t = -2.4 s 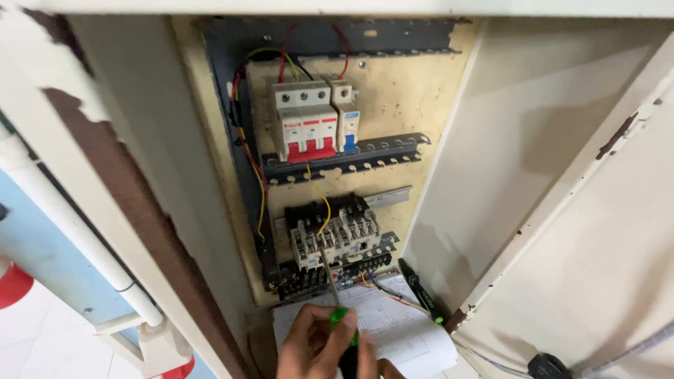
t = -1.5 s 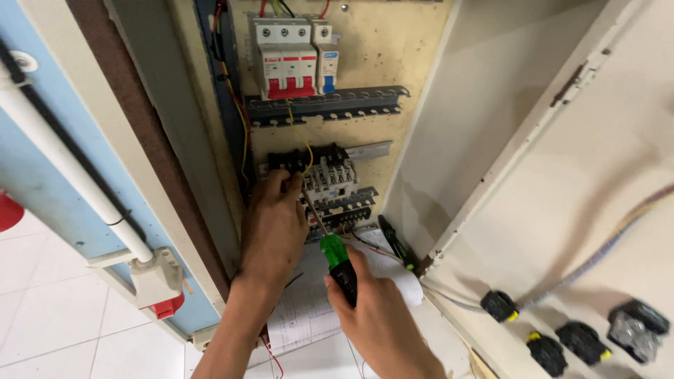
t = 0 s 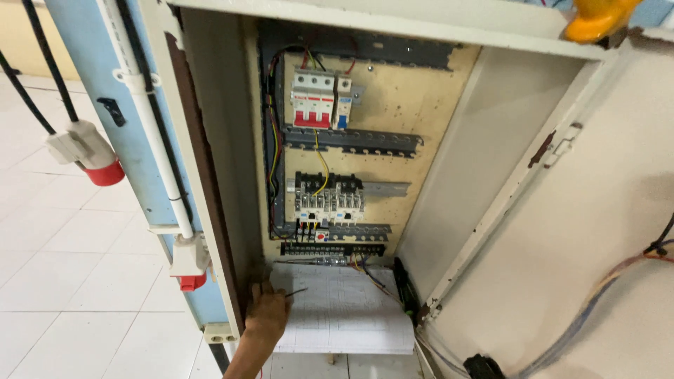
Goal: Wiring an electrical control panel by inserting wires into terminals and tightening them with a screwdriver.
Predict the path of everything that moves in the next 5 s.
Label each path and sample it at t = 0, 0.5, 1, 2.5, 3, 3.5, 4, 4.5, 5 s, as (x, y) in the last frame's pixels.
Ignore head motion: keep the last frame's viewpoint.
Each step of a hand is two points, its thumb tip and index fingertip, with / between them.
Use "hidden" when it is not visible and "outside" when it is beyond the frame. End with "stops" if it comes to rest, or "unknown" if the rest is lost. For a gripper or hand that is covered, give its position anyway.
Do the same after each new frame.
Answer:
green and black screwdriver: hidden hidden (402, 314) (395, 276) (398, 275) (371, 265) (365, 260) (358, 258) (343, 267)
left hand: (289, 300)/(282, 299) (285, 287)/(296, 279) (296, 166)/(313, 173) (310, 173)/(309, 166) (298, 179)/(311, 168) (301, 135)/(319, 146) (299, 136)/(315, 149) stops

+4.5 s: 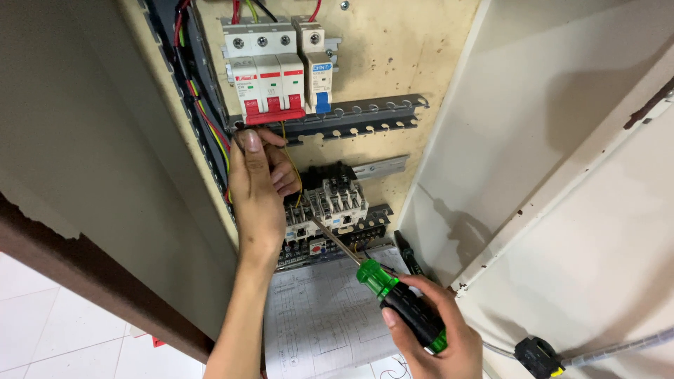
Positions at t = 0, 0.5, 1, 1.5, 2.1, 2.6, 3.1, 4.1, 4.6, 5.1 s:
green and black screwdriver: (375, 277) (356, 291) (356, 291) (352, 294) (353, 289) (426, 305) (427, 281) (375, 295) (339, 298) (337, 295)
short black wire: hidden hidden hidden (236, 156) (273, 181) (230, 255) (258, 291) (281, 221) (289, 195) (282, 178)
left hand: (251, 138)/(280, 150) (257, 139)/(280, 147) (257, 140)/(280, 149) (251, 145)/(273, 154) (300, 183)/(298, 170) (296, 245)/(309, 251) (308, 285)/(322, 293) (280, 182)/(294, 182) (280, 182)/(291, 187) (286, 181)/(294, 188)
right hand: (386, 314)/(399, 284) (361, 333)/(381, 288) (359, 332)/(373, 289) (358, 337)/(372, 290) (357, 335)/(366, 287) (372, 325)/(387, 324) (359, 309)/(388, 302) (361, 321)/(372, 279) (328, 326)/(337, 280) (325, 323)/(334, 277)

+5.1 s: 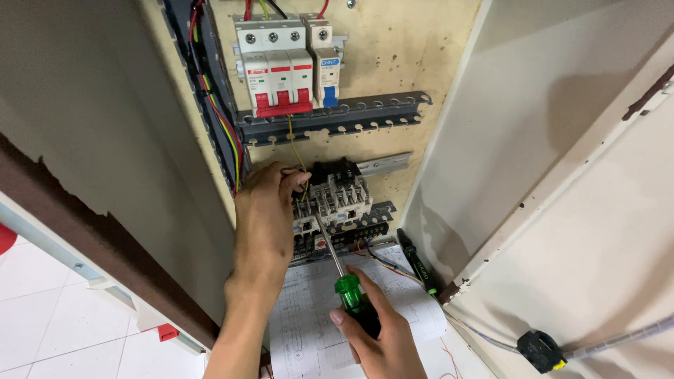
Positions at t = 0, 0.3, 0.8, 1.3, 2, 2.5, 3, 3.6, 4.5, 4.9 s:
green and black screwdriver: (347, 285) (348, 284) (350, 282) (347, 279) (350, 275) (354, 271) (338, 282) (334, 277) (346, 278) (352, 276)
short black wire: (294, 171) (306, 175) (291, 161) (297, 166) (294, 159) (294, 157) (288, 159) (329, 155) stops
left hand: (298, 174)/(305, 181) (308, 174)/(310, 179) (317, 183)/(308, 184) (319, 188)/(309, 186) (319, 186)/(310, 184) (325, 181)/(315, 183) (321, 180)/(311, 187) (327, 279)/(341, 269) (334, 285)/(350, 271) (350, 279)/(363, 263)
right hand: (335, 312)/(343, 268) (337, 312)/(347, 265) (340, 324)/(363, 269) (342, 322)/(360, 281) (352, 321)/(357, 288) (360, 305)/(370, 272) (354, 303)/(341, 310) (366, 288)/(331, 289) (356, 330)/(353, 287) (389, 307)/(341, 351)

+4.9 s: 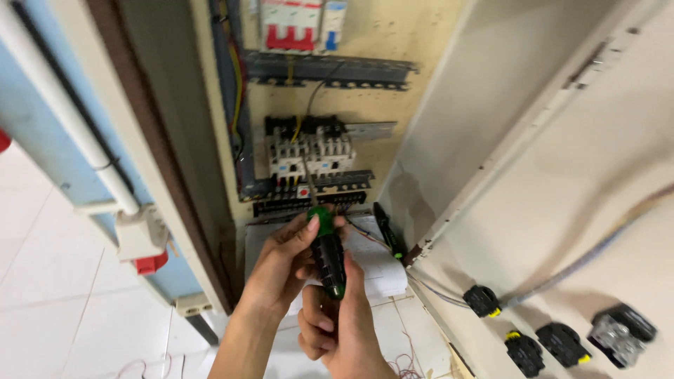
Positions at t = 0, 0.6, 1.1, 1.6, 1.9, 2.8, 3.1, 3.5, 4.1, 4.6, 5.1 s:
green and black screwdriver: (320, 221) (324, 207) (324, 222) (325, 227) (333, 219) (320, 220) (311, 222) (317, 216) (314, 215) (316, 217) (322, 215)
short black wire: (312, 99) (312, 99) (312, 99) (312, 99) (312, 99) (305, 101) (306, 100) (313, 105) (306, 99) (305, 99) (298, 94)
left hand: (318, 222)/(331, 213) (304, 190)/(287, 150) (304, 179)/(288, 153) (299, 179)/(283, 155) (298, 161)/(297, 133) (309, 136)/(305, 134) (307, 136)/(307, 135) (306, 137)/(313, 136) stops
right hand: (350, 251)/(303, 284) (354, 249)/(336, 205) (318, 257)/(339, 214) (353, 251)/(313, 244) (360, 232)/(316, 231) (331, 229)/(310, 245) (325, 230)/(292, 238) (317, 221)/(308, 245) (324, 257)/(334, 207) (305, 247)/(334, 210) (312, 252)/(337, 205)

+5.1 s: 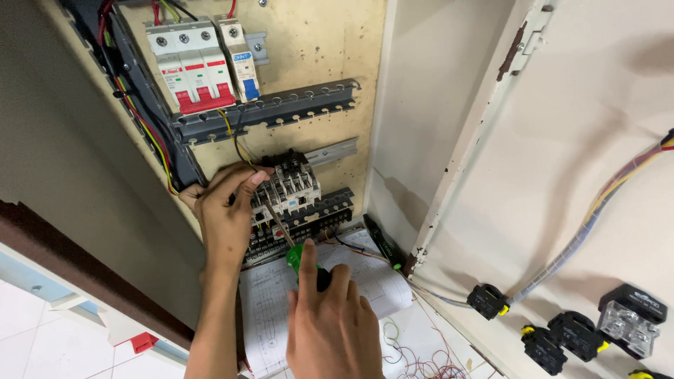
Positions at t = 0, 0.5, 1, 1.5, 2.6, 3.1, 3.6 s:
green and black screwdriver: (297, 256) (295, 255) (295, 253) (295, 253) (296, 253) (390, 283) (377, 318)
short black wire: (237, 144) (238, 141) (236, 139) (237, 139) (242, 138) (288, 266) (219, 333)
left hand: (260, 175)/(270, 172) (262, 173)/(271, 176) (261, 171)/(270, 176) (262, 172)/(271, 175) (265, 173)/(272, 175) (287, 257)/(287, 249) (297, 318)/(298, 321)
right hand: (296, 296)/(309, 242) (314, 302)/(305, 244) (316, 304)/(306, 244) (319, 304)/(306, 244) (314, 301)/(304, 244) (337, 299)/(363, 296) (309, 327)/(343, 324)

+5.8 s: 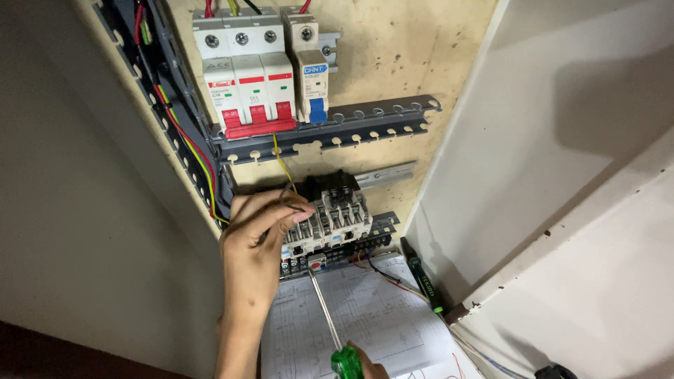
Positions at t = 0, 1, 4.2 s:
green and black screwdriver: (345, 360) (360, 327) hidden
short black wire: (286, 204) (269, 198) (317, 183)
left hand: (301, 215)/(312, 209) (287, 204)/(291, 203) (303, 208)/(313, 199)
right hand: (345, 374)/(351, 341) (334, 358)/(358, 319) unknown

